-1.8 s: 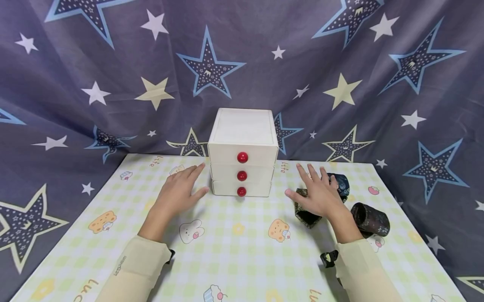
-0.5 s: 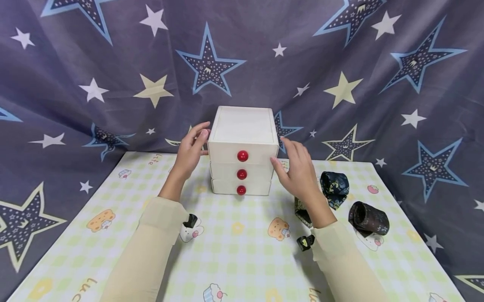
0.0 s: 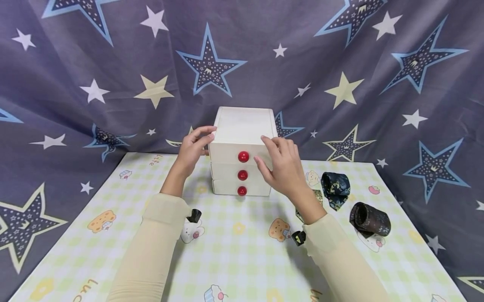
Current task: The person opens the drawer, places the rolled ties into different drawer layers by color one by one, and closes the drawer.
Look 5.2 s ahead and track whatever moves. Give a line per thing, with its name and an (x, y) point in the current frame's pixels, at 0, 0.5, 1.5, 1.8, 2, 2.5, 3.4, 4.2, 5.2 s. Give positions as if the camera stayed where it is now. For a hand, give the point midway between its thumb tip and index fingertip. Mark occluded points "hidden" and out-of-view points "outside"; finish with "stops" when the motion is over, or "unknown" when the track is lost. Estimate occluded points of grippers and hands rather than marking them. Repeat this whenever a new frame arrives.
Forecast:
white drawer with red knob: (244, 155) (244, 155) (244, 155) (244, 155) (244, 154) (245, 155) (244, 156) (244, 161) (245, 168)
right hand: (253, 147) (238, 155) (235, 156) (235, 155) (234, 155) (235, 155) (235, 159) (234, 165) (232, 174)

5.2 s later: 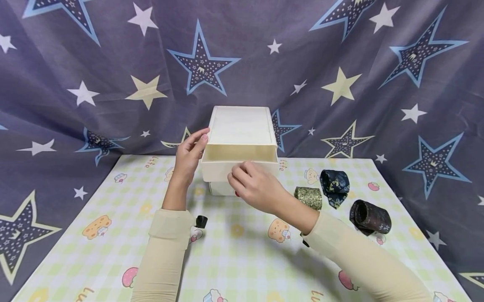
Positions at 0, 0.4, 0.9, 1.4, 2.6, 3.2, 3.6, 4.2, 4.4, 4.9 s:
white drawer with red knob: (240, 169) (240, 173) (240, 178) stops
right hand: (228, 176) (229, 179) (228, 185) (228, 188) (241, 184) (283, 162) (297, 163) (300, 174) (297, 179) (294, 192)

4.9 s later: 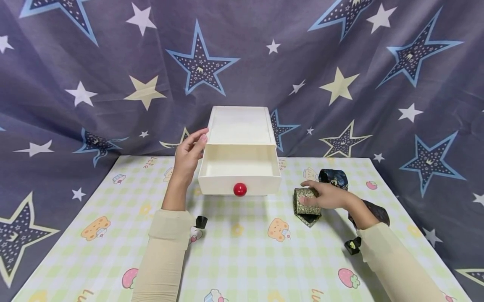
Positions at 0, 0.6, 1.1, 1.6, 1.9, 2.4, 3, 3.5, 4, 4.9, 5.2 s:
rolled green-gold patterned tie: (307, 204) (308, 206) (309, 204) (314, 178) (314, 159) (299, 137) (272, 134) (252, 147) (247, 159) (245, 164) (245, 164)
right hand: (294, 191) (294, 201) (295, 196) (301, 170) (302, 150) (286, 132) (257, 134) (239, 142) (232, 157) (231, 163) (232, 163)

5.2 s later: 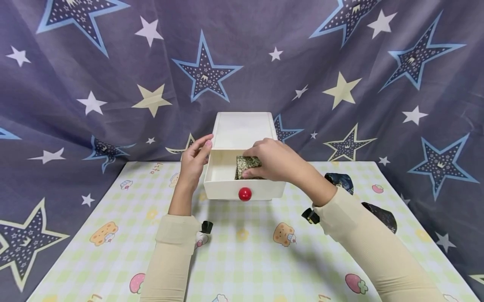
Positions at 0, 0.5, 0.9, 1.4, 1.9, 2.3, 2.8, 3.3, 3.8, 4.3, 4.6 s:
right hand: (236, 167) (239, 164) (241, 160) (245, 160) (238, 174) (233, 189) (234, 197) (233, 194) (234, 194) (235, 188) (235, 186)

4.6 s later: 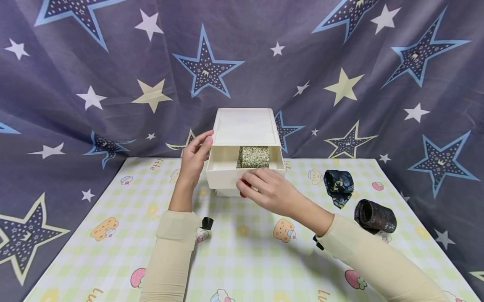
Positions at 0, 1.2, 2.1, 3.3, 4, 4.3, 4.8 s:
white drawer with red knob: (245, 176) (245, 166) (245, 162) (245, 157) stops
right hand: (236, 182) (234, 172) (235, 165) (235, 160) stops

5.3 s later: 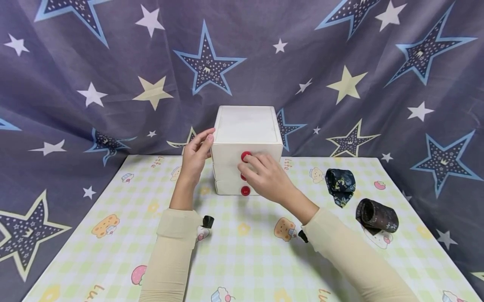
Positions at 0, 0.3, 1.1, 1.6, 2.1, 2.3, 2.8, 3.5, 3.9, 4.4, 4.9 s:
right hand: (236, 168) (235, 174) (236, 179) (235, 177) (236, 175) (235, 176) (235, 177) (235, 177) (234, 178) (234, 180) (234, 183)

